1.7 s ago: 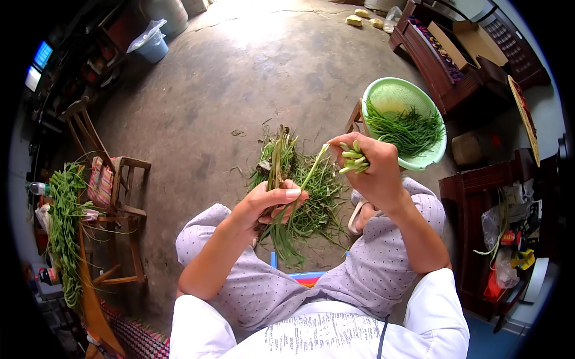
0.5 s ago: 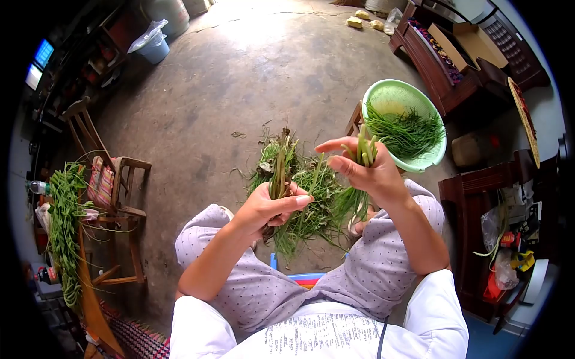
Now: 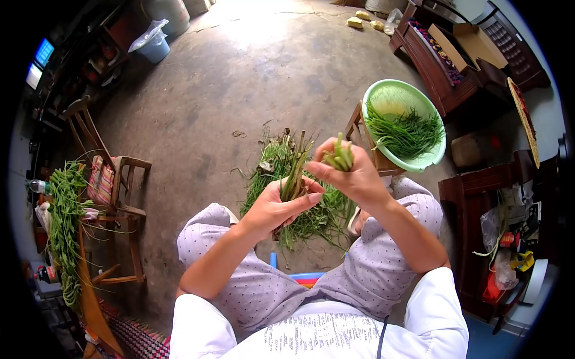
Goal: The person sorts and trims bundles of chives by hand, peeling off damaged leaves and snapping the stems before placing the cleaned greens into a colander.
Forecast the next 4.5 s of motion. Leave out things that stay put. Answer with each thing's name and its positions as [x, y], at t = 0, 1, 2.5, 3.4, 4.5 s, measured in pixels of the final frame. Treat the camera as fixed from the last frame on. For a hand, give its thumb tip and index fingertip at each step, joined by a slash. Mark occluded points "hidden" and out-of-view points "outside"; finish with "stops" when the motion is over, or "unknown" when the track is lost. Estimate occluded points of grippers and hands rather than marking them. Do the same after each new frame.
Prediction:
bunch of trimmed green chives: [341, 162] [371, 173] [363, 167] [340, 168] [343, 161]
bunch of untrimmed chives: [292, 184] [237, 161] [272, 175] [271, 174] [280, 176]
left hand: [317, 196]/[319, 193] [252, 145]/[256, 154] [305, 184]/[307, 181] [307, 187]/[297, 185] [307, 185]/[308, 186]
right hand: [314, 162]/[326, 172] [365, 136]/[356, 141] [363, 124]/[356, 125] [315, 178]/[316, 174] [314, 172]/[317, 168]

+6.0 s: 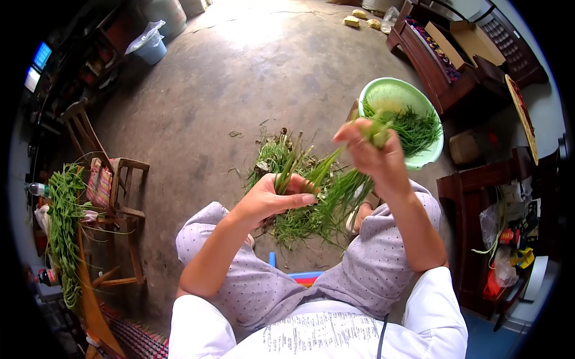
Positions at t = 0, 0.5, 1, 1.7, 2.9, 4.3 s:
bunch of trimmed green chives: [364, 166] [405, 148] [358, 160] [359, 162] [357, 175] [361, 166]
bunch of untrimmed chives: [283, 181] [264, 174] [280, 183] [281, 190] [269, 170] [265, 177]
left hand: [309, 196]/[312, 192] [285, 185]/[286, 173] [283, 183]/[301, 184] [280, 192]/[301, 205] [282, 164]/[297, 170] [292, 182]/[295, 179]
right hand: [346, 132]/[339, 146] [434, 98]/[415, 112] [370, 113]/[360, 135] [367, 108]/[367, 112] [334, 153]/[333, 156] [336, 140]/[338, 141]

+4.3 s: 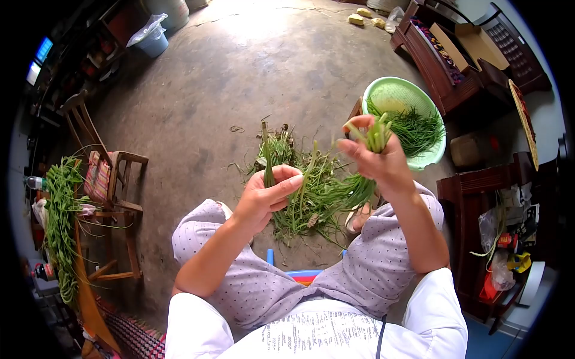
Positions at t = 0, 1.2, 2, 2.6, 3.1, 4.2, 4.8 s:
bunch of trimmed green chives: [368, 166] [351, 158] [348, 161] [350, 172] [342, 164] [346, 162] [362, 156]
bunch of untrimmed chives: [269, 174] [265, 173] [292, 182] [274, 180] [266, 177] [298, 189] [292, 198]
left hand: [297, 180]/[300, 177] [290, 174]/[302, 176] [304, 177]/[322, 186] [311, 184]/[312, 177] [302, 173]/[300, 168] [296, 175]/[307, 179] [293, 179]/[302, 185]
right hand: [344, 138]/[346, 139] [331, 158]/[332, 152] [318, 155]/[314, 155] [326, 158]/[316, 161] [321, 170]/[324, 167] [322, 164]/[319, 159] [343, 157]/[336, 141]

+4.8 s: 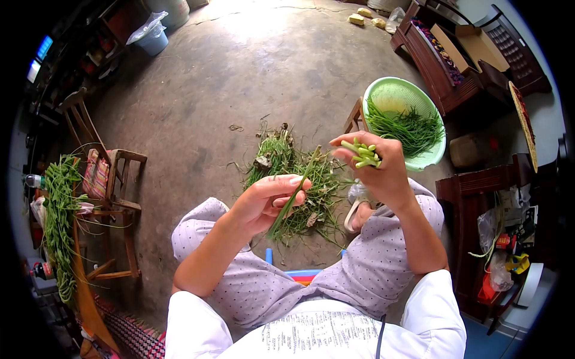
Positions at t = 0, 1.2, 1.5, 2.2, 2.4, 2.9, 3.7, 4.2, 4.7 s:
bunch of trimmed green chives: [364, 156] [352, 172] [370, 166] [390, 152] [395, 154] [395, 159] [390, 179] [390, 183] [391, 185]
bunch of untrimmed chives: [293, 197] [311, 188] hidden hidden hidden hidden hidden hidden hidden
left hand: [295, 178]/[303, 185] [305, 176]/[319, 177] [298, 162]/[322, 177] [296, 183]/[308, 185] [293, 193]/[299, 182] [300, 192]/[300, 188] [300, 198]/[306, 194] [312, 208]/[316, 199] [309, 204]/[305, 199]
right hand: [345, 157]/[338, 140] [328, 159]/[322, 163] [375, 110]/[360, 112] [442, 94]/[429, 82] [451, 96]/[440, 84] [459, 97]/[451, 85] [474, 105]/[470, 91] [473, 107]/[468, 93] [479, 111]/[479, 98]

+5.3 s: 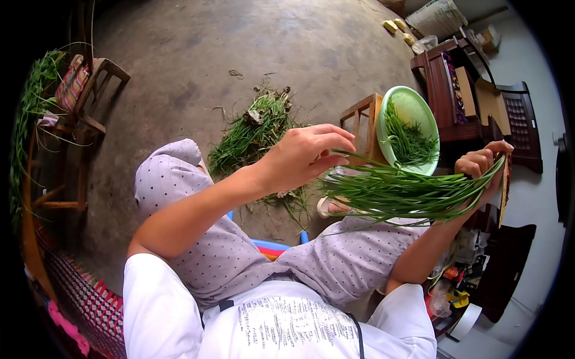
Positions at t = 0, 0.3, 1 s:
bunch of trimmed green chives: [413, 192] [418, 202] [423, 215]
left hand: [343, 155]/[348, 146] [332, 163]/[349, 159] [329, 163]/[335, 157]
right hand: [509, 157]/[512, 152] [520, 170]/[522, 180] [518, 222]/[516, 231]

